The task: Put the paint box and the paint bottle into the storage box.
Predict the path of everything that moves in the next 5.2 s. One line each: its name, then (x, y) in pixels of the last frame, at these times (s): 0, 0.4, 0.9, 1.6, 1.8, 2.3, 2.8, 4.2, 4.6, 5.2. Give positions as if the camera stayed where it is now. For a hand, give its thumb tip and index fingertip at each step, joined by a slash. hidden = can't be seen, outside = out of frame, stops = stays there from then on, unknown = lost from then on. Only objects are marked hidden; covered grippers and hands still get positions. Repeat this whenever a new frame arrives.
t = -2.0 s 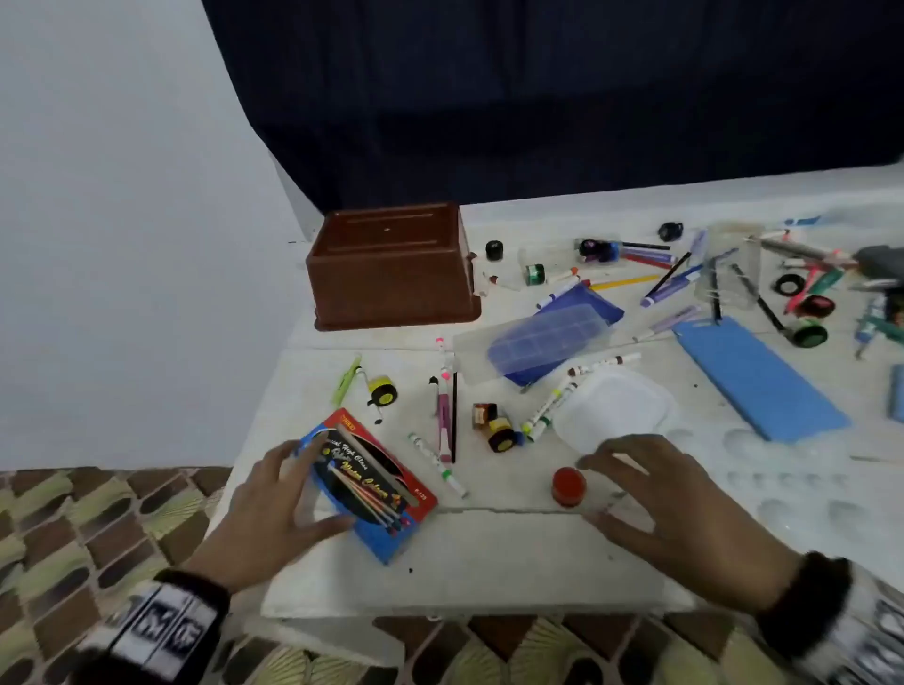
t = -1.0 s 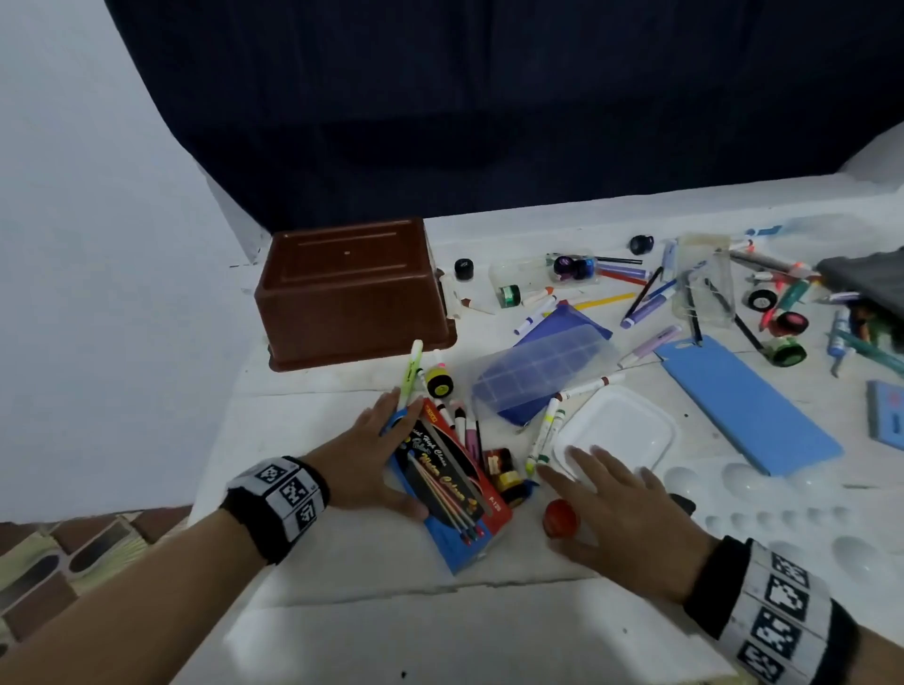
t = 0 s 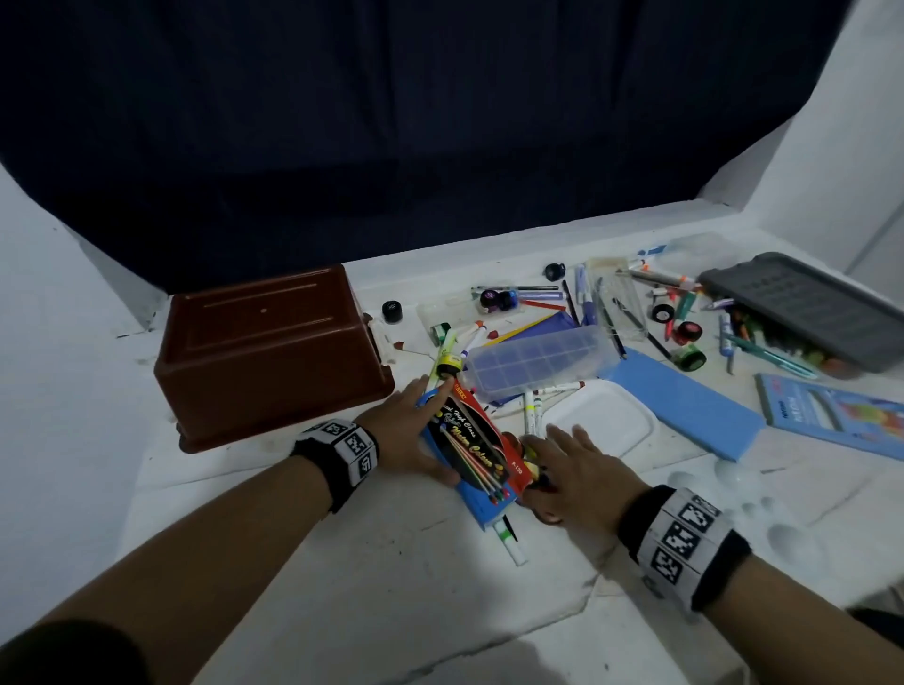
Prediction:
blue and red colored pencil box: (475, 452) (467, 449) (451, 450) (464, 453) stops
brown plastic storage box: (273, 356) (273, 356) (273, 356) (273, 356) (275, 352) (264, 364) (266, 433) (296, 579) stops
gray storage box lid: (808, 308) (808, 308) (808, 308) (808, 308) (808, 308) (808, 308) (808, 308) (808, 308) (808, 308) (898, 288)
orange paint bottle: (543, 522) (552, 506) stops
lemon yellow paint bottle: (449, 367) (440, 372) (419, 385) stops
left hand: (456, 483)/(451, 380) (451, 474)/(438, 375) (352, 463)/(352, 420) (115, 344)/(101, 335) (157, 344)/(159, 347) (147, 444)/(90, 369) (72, 521)/(63, 454) outside/(522, 639) (719, 355)/(731, 344) (792, 266)/(785, 263)
right hand: (521, 493)/(527, 434) (506, 462)/(494, 429) (447, 517)/(434, 473) (335, 289)/(346, 289) (328, 310)/(340, 309) (348, 392)/(357, 335) (377, 405)/(374, 382) (778, 534)/(753, 520) outside outside

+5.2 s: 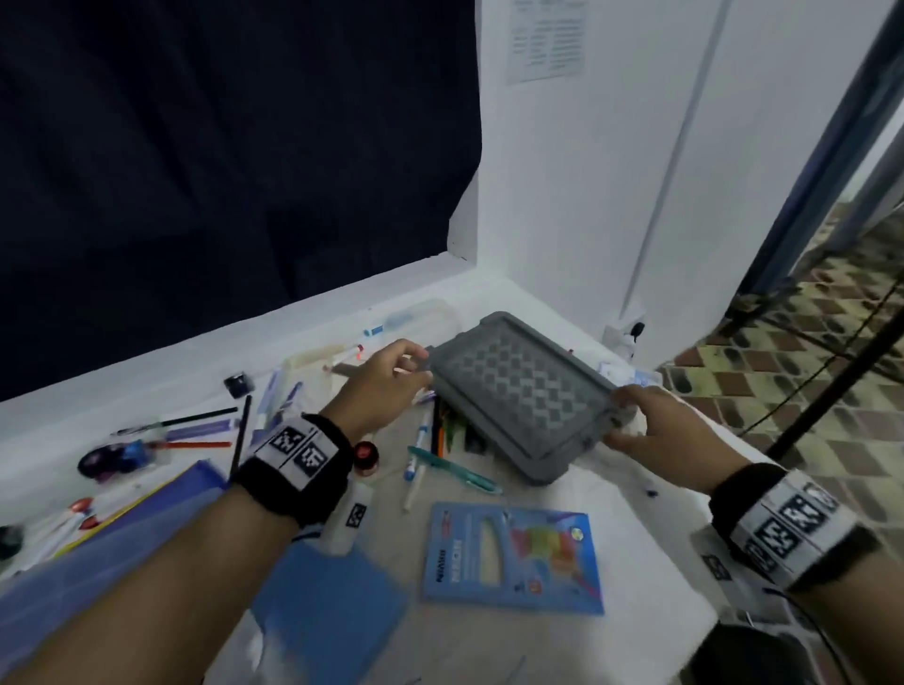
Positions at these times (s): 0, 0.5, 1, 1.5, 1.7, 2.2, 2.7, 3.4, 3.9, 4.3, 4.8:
gray storage box lid: (525, 391) (530, 395) (523, 405) (474, 368) (417, 378) (115, 503) hidden hidden outside outside outside
left hand: (432, 370)/(431, 363) (453, 371)/(440, 353) (434, 340)/(430, 329) (347, 345)/(362, 350) (269, 420)/(290, 405) outside unknown
right hand: (601, 437)/(608, 402) (609, 440)/(611, 398) (614, 437)/(608, 387) (584, 366)/(567, 344) (529, 355)/(506, 348) (311, 421)/(318, 422) outside outside outside outside unknown

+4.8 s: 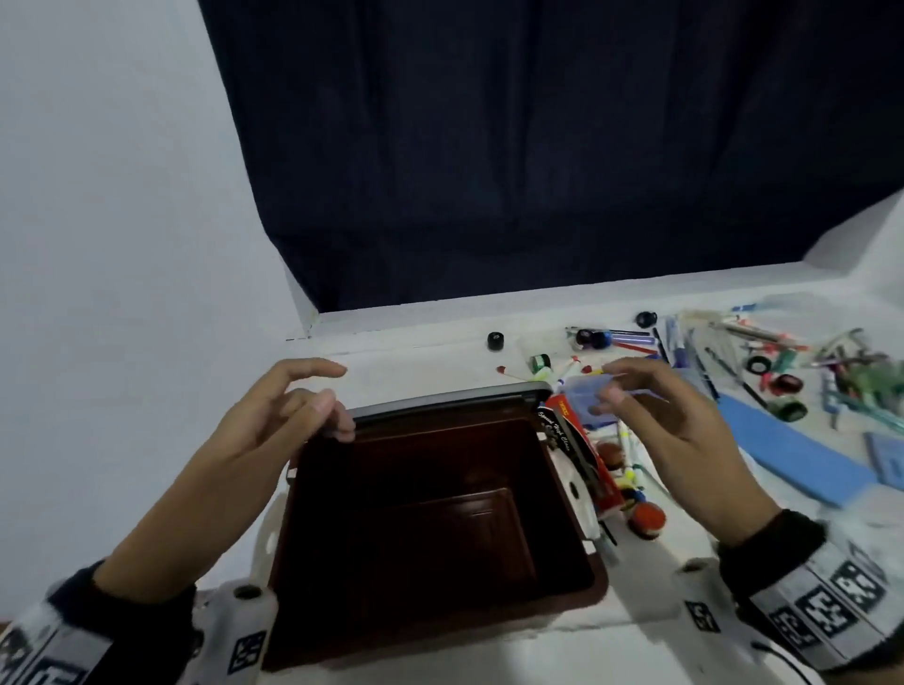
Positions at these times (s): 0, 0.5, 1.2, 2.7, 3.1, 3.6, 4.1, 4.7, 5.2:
clear plastic paint box: (600, 398) (600, 398) (636, 389) (831, 389) (863, 508) (876, 522) (891, 526) outside outside
clear plastic paint box cover: hidden (824, 349) (760, 330) outside outside outside outside hidden hidden
purple pencil case: (614, 387) (614, 387) (614, 387) (614, 387) (614, 387) (614, 387) (614, 387) (614, 387) (662, 380)
white rectangular tray: (699, 463) (699, 463) (699, 463) (699, 463) (699, 463) (699, 463) (699, 463) (699, 463) (723, 429)
white paint palette: (805, 573) (805, 573) (805, 573) (805, 573) (805, 573) (805, 573) (805, 573) (830, 581) (775, 498)
flat light blue package: (794, 449) (794, 449) (794, 449) (794, 449) (794, 449) (794, 449) (794, 449) (794, 449) (815, 437)
left hand: (331, 384)/(350, 373) (696, 438)/(682, 427) (717, 388)/(683, 350) outside/(841, 354) outside/(833, 487) outside/(824, 497) outside/(837, 494) outside/(816, 549) (823, 551)/(737, 492)
right hand: (614, 393)/(601, 375) (871, 464)/(863, 450) (771, 367)/(755, 357) outside outside outside/(897, 457) outside/(902, 466) outside outside

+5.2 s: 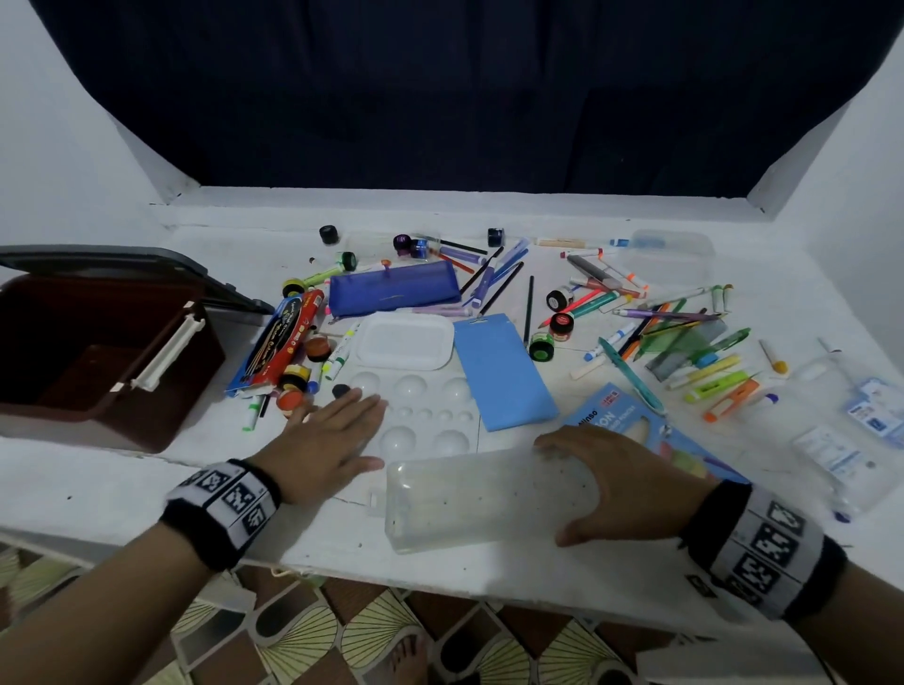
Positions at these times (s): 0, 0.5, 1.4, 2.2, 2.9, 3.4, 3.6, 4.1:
clear plastic paint box: (487, 497) (443, 479) (444, 476) (432, 417) (425, 407) stops
purple pencil case: (394, 288) (386, 273) (386, 273) (390, 239) stops
white rectangular tray: (404, 342) (403, 323) (403, 323) (409, 293) stops
white paint palette: (417, 414) (412, 394) (412, 394) (410, 351) stops
flat light blue package: (504, 371) (503, 362) (503, 362) (491, 335) stops
blue neon pencil package: (653, 445) (653, 445) (653, 445) (661, 432) (619, 457) (608, 435) stops
orange paint bottle: (291, 403) (291, 403) (291, 403) (300, 394) (307, 386) (313, 367) (319, 346) (356, 388)
green paint bottle: (541, 346) (541, 346) (541, 346) (541, 346) (538, 342) (543, 342) (530, 335) (405, 398)
left hand: (381, 457)/(384, 400) (370, 418)/(382, 385) (368, 527)/(375, 438) (362, 450)/(370, 372) (305, 400)/(329, 370) (314, 380)/(332, 349) (321, 355)/(333, 328) (355, 401)/(363, 377)
right hand: (549, 534)/(529, 436) (487, 525)/(492, 437) (509, 521)/(500, 431) (486, 451)/(483, 373) (517, 340)/(522, 338) (534, 345)/(534, 339) (517, 335)/(517, 325) (391, 383)/(382, 375)

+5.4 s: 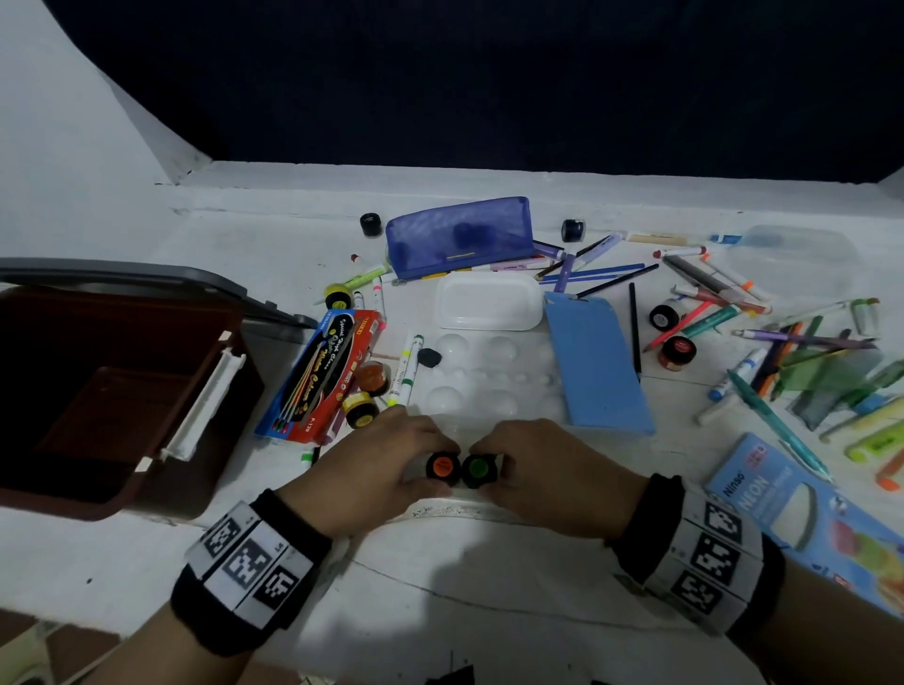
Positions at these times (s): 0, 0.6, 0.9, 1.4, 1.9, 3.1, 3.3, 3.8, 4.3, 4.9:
ochre yellow paint bottle: (360, 410) (361, 413) (366, 415) (425, 382) (514, 463) (517, 475) stops
red paint bottle: (677, 352) (673, 354) (672, 355) (654, 356) (566, 468) (557, 479) stops
brown paint bottle: (371, 377) (371, 377) (371, 377) (371, 377) (371, 377) hidden hidden (381, 380) (423, 342) (568, 433)
white paint bottle with black cap: (664, 318) (664, 318) (664, 318) (664, 318) (664, 318) (664, 318) (664, 318) (659, 320) (657, 298) (632, 438)
left hand: (452, 485)/(465, 449) (365, 423)/(382, 387) (368, 420)/(391, 400) (427, 401)/(440, 360) (519, 480)/(531, 448) (451, 404)/(455, 378) (397, 386)/(401, 374) (370, 396)/(400, 372) (424, 359)/(438, 326) (575, 459)/(587, 426)
right hand: (481, 485)/(482, 481) (620, 355)/(613, 341) (667, 367)/(658, 345) (632, 367)/(640, 345) (558, 489)/(553, 457) (570, 434)/(565, 410) (619, 351)/(615, 342) (666, 327)/(651, 319) (648, 309)/(644, 292) (621, 459)/(611, 435)

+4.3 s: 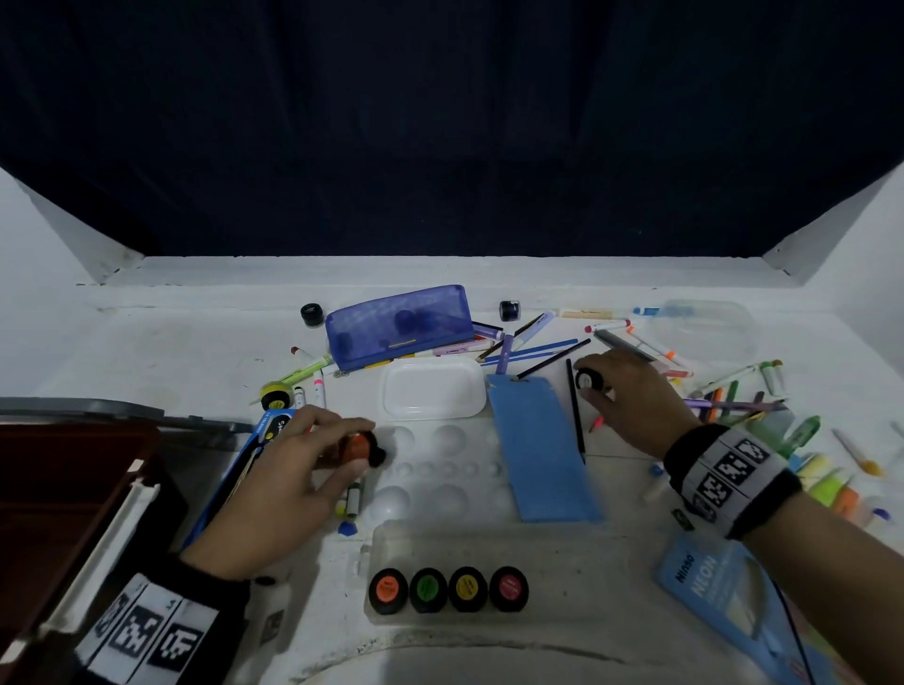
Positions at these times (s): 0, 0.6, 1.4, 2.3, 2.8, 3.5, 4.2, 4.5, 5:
purple pencil case: (400, 326) (400, 326) (400, 326) (400, 326) (396, 321) (403, 378) (414, 376) stops
brown paint bottle: (360, 449) (512, 546) (550, 589) stops
white paint bottle with black cap: (589, 380) (576, 544) (593, 588) (592, 592) hidden hidden hidden hidden hidden
lemon yellow paint bottle: (275, 397) (275, 397) (275, 397) (275, 397) hidden hidden (303, 378) (320, 361) (385, 543)
blue paint bottle: hidden hidden hidden hidden hidden (419, 319) (421, 311) (429, 319) (447, 509)
left hand: (362, 469)/(376, 431) (522, 573)/(530, 536) (561, 606)/(564, 560) (448, 492)/(455, 482) (306, 393)/(296, 376) (299, 404)/(307, 390) (304, 391)/(318, 372) (331, 380)/(323, 343) (402, 561)/(410, 522)
right hand: (583, 390)/(577, 374) (567, 570)/(558, 537) (579, 604)/(563, 564) (532, 491)/(534, 486) (437, 324)/(422, 291) (432, 385)/(437, 376) (421, 325)/(426, 313) (433, 341)/(427, 322) (440, 531)/(434, 504)

